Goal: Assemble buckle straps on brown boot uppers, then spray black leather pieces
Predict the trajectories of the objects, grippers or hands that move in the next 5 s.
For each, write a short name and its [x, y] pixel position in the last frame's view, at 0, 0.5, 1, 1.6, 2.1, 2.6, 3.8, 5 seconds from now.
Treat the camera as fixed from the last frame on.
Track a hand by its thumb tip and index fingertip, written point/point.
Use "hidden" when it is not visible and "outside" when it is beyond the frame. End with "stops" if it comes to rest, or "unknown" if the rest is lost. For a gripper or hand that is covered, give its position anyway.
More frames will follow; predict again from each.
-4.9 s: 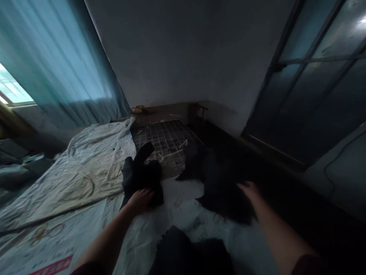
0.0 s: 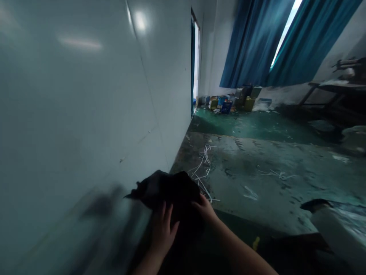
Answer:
left hand: [172, 220]/[170, 205] [174, 211]/[173, 206] [350, 253]/[340, 239] unknown
right hand: [192, 203]/[191, 192] outside/[240, 256] unknown

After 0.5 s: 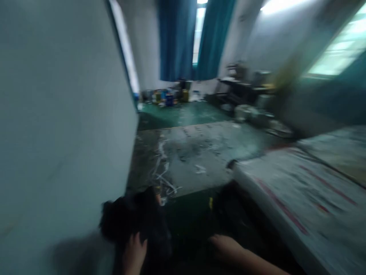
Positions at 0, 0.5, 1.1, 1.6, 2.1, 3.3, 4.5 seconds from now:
left hand: [140, 241]/[137, 236] [250, 194]/[246, 186] outside outside outside outside unknown
right hand: [219, 255]/[205, 240] outside unknown

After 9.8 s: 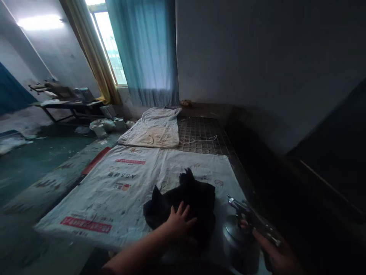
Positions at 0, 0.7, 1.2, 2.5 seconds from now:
metal spray gun: hidden [219, 200] [213, 191] [233, 254]
left hand: [197, 239]/[197, 214] [196, 249]/[196, 221] [195, 250]/[195, 221] [132, 218]/[135, 213]

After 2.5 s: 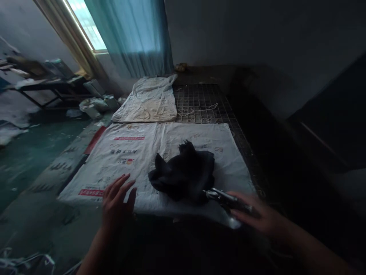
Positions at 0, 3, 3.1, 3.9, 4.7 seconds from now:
metal spray gun: [228, 205] [234, 194] [230, 183] [237, 215] [229, 212]
left hand: [133, 188]/[135, 183] [204, 122]/[202, 121] [186, 117]/[184, 117] [115, 163]/[119, 155] [102, 183]/[107, 172]
right hand: [232, 212]/[222, 202] [237, 195]/[234, 185] [230, 178]/[224, 176] [237, 215]/[229, 207] [231, 213]/[221, 202]

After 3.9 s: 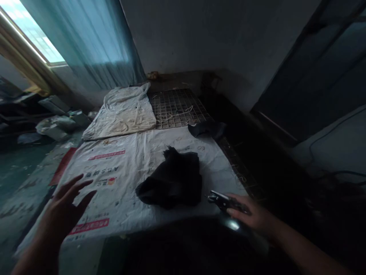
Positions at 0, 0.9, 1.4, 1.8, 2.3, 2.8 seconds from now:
metal spray gun: [228, 210] [219, 209] [182, 195] [203, 170] [196, 163] [196, 159]
left hand: [92, 191]/[95, 180] [77, 219]/[82, 203] [76, 233]/[80, 218] [116, 212]/[117, 201] unknown
right hand: [227, 210]/[219, 204] [221, 210]/[212, 202] [182, 196]/[178, 194] [200, 165]/[200, 166] [194, 159]/[196, 162] [193, 155]/[195, 157]

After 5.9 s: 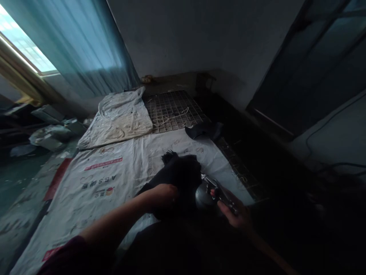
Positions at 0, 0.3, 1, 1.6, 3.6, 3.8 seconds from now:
metal spray gun: [210, 194] [213, 191] [220, 187] [211, 190] hidden [235, 199]
black leather piece: hidden [182, 178] [179, 170] [178, 171] [230, 144] [229, 147]
right hand: [219, 201]/[214, 190] [219, 200]/[215, 190] [233, 196]/[226, 184] [218, 197]/[213, 185] unknown

